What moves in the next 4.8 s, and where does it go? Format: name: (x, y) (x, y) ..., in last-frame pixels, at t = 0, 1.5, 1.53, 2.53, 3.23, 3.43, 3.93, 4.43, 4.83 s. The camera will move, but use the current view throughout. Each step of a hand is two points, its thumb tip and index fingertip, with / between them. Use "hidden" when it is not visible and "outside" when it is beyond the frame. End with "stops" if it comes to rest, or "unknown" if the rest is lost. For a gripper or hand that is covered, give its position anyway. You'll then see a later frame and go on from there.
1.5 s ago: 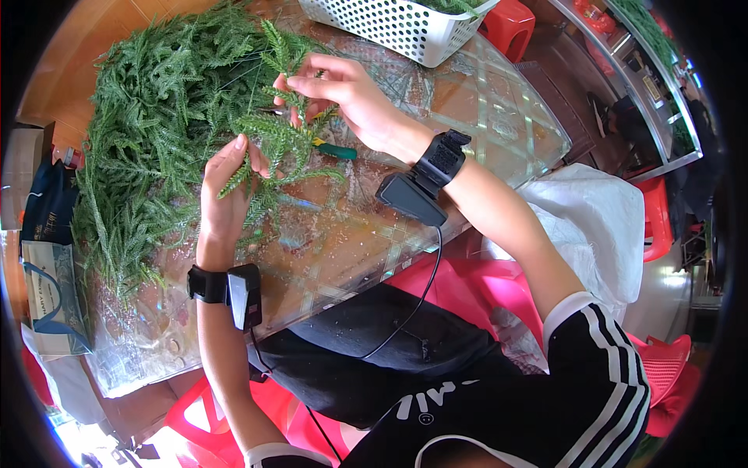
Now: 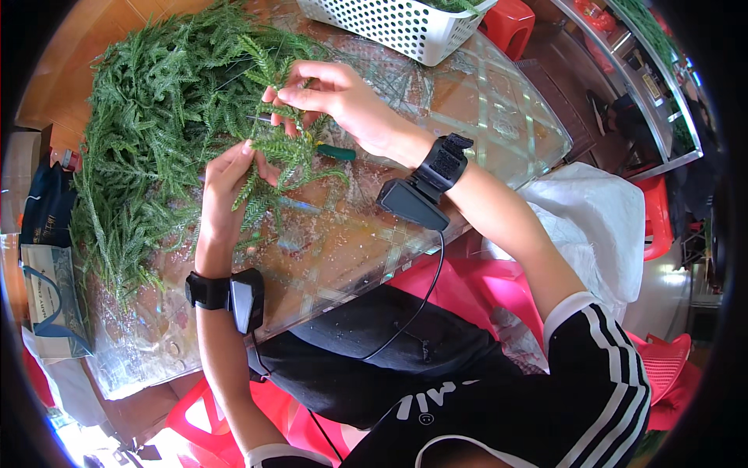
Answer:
left hand: (243, 141)/(263, 169) (267, 148)/(288, 176) (264, 146)/(286, 175) (251, 139)/(272, 169) (262, 143)/(274, 181) (259, 141)/(277, 178) (247, 141)/(271, 170) (251, 142)/(273, 168) (272, 145)/(283, 174)
right hand: (279, 96)/(273, 103) (281, 106)/(277, 115) (282, 105)/(278, 115) (290, 89)/(284, 100) (282, 111)/(282, 122) (285, 100)/(287, 111) (288, 94)/(286, 104) (290, 92)/(284, 100) (294, 87)/(289, 100)

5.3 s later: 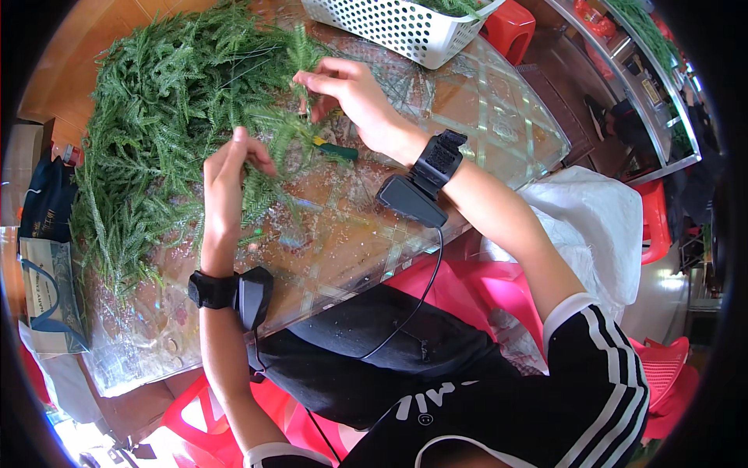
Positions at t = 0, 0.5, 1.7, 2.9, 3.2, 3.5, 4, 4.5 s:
green artificial pine sprig: (288, 124) (276, 116) (252, 168) (260, 172) (273, 145) stops
left hand: (241, 129)/(269, 157) (203, 133)/(234, 119) (200, 143)/(219, 135) (253, 150)/(263, 160) (261, 145)/(273, 152) (280, 149)/(275, 133) (253, 152)/(245, 119) (256, 144)/(259, 124)
right hand: (304, 77)/(299, 88) (323, 52)/(308, 61) (290, 130)/(264, 135) (264, 158)/(259, 169) (267, 127)/(260, 130) (278, 105)/(269, 106) (274, 109)/(262, 111) (276, 108)/(264, 110)

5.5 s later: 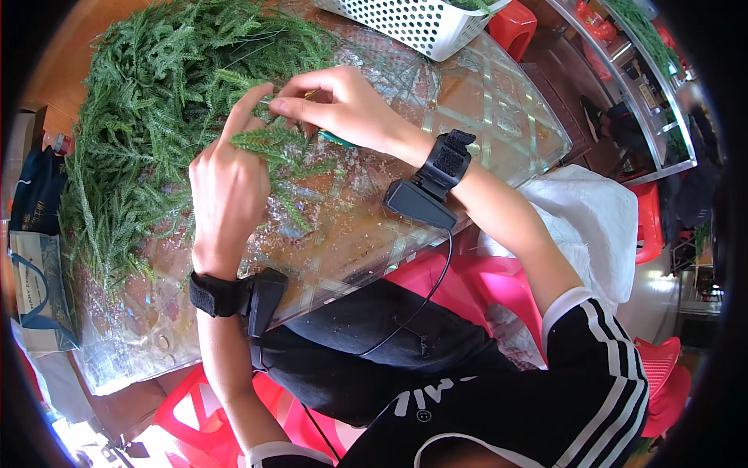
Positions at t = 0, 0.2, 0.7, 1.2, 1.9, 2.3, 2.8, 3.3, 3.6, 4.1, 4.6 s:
green artificial pine sprig: (278, 143) (273, 143) (279, 150) (281, 148) (280, 148) (284, 150) (289, 157) (289, 153) (285, 151) stops
left hand: (246, 158)/(258, 142) (242, 156)/(242, 167) (246, 156)/(253, 143) (248, 157)/(262, 123) (253, 153)/(261, 137) (261, 157)/(264, 149) (271, 164)/(268, 172) (264, 161)/(265, 163) (258, 156)/(262, 158) stops
right hand: (275, 112)/(275, 114) (276, 117)/(275, 110) (277, 127)/(272, 94) (287, 121)/(273, 97) (284, 120)/(266, 92) (282, 129)/(266, 103) (286, 136)/(277, 121) (281, 137)/(272, 116) (279, 137)/(269, 113) (278, 130)/(270, 106) (275, 129)/(269, 102)

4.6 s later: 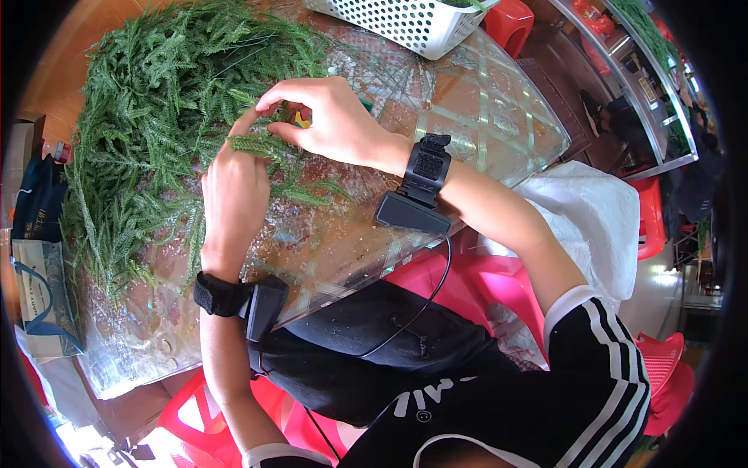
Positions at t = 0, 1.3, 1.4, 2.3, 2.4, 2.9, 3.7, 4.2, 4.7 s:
green artificial pine sprig: (278, 152) (289, 164) (289, 165) (277, 157) (275, 157) (278, 156) (276, 154) (276, 153) (266, 148)
left hand: (252, 161)/(258, 160) (262, 166)/(265, 148) (264, 167)/(267, 149) (249, 159)/(251, 151) (248, 157)/(250, 148) (249, 158)/(251, 148) (244, 160)/(248, 161) (243, 161)/(243, 167) (236, 152)/(238, 154)
right hand: (270, 134)/(262, 107) (282, 151)/(274, 132) (282, 153)/(275, 135) (278, 140)/(265, 119) (279, 140)/(266, 120) (275, 137)/(263, 118) (283, 137)/(271, 110) (284, 128)/(273, 119) (274, 127)/(265, 114)

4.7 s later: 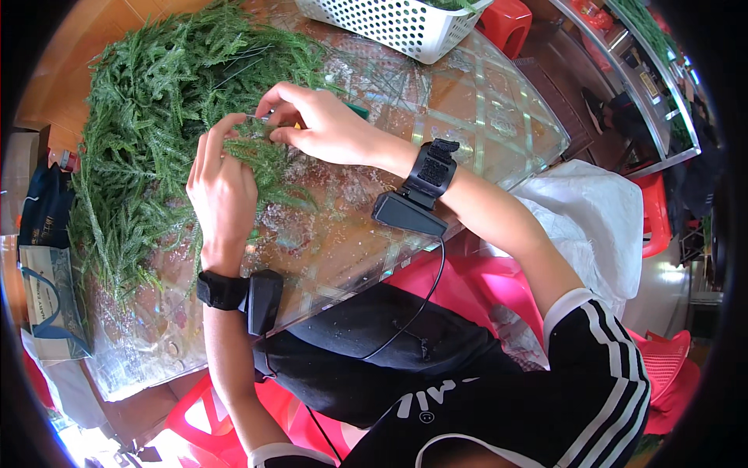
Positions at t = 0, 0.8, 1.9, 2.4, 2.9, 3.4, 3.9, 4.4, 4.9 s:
green artificial pine sprig: (267, 157) (272, 154) (284, 159) (285, 158) (277, 161) (283, 167) (279, 166) (287, 173) (289, 174)
left hand: (237, 161)/(240, 164) (248, 162)/(246, 157) (271, 167)/(258, 162) (265, 169)/(258, 161) (257, 169)/(255, 154) (256, 172)/(258, 157) (254, 166)/(249, 159) (264, 165)/(266, 148) (269, 170)/(269, 157)
right hand: (274, 136)/(264, 124) (273, 130)/(282, 132) (288, 140)/(297, 141) (275, 136)/(282, 138) (283, 146)/(282, 139) (285, 150)/(276, 139) (281, 146)/(285, 145) (285, 161)/(293, 149) (292, 166)/(288, 153)

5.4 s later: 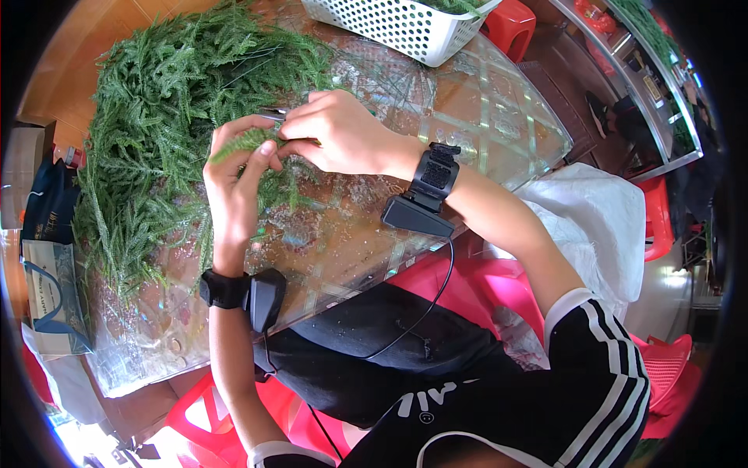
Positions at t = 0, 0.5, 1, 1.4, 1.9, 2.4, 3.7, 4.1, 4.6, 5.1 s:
green artificial pine sprig: (271, 161) (260, 160) (267, 156) (265, 158) (269, 145) (261, 135) (278, 157) (279, 158) (282, 158) (289, 161)
left hand: (272, 150)/(274, 162) (257, 132)/(268, 163) (260, 133)/(270, 167) (262, 136)/(272, 169) (265, 134)/(262, 135) (259, 140)/(252, 132) (256, 168)/(264, 143) (258, 169)/(265, 141) (260, 169)/(265, 140) (275, 168)/(274, 148)
right hand: (289, 154)/(288, 142) (278, 155)/(278, 139) (286, 155)/(286, 144) (288, 156)/(296, 152) (287, 132)/(282, 116) (284, 126)/(263, 96) (292, 139)/(271, 123) (292, 137)/(267, 119) (293, 139)/(273, 123) (303, 146)/(284, 135)

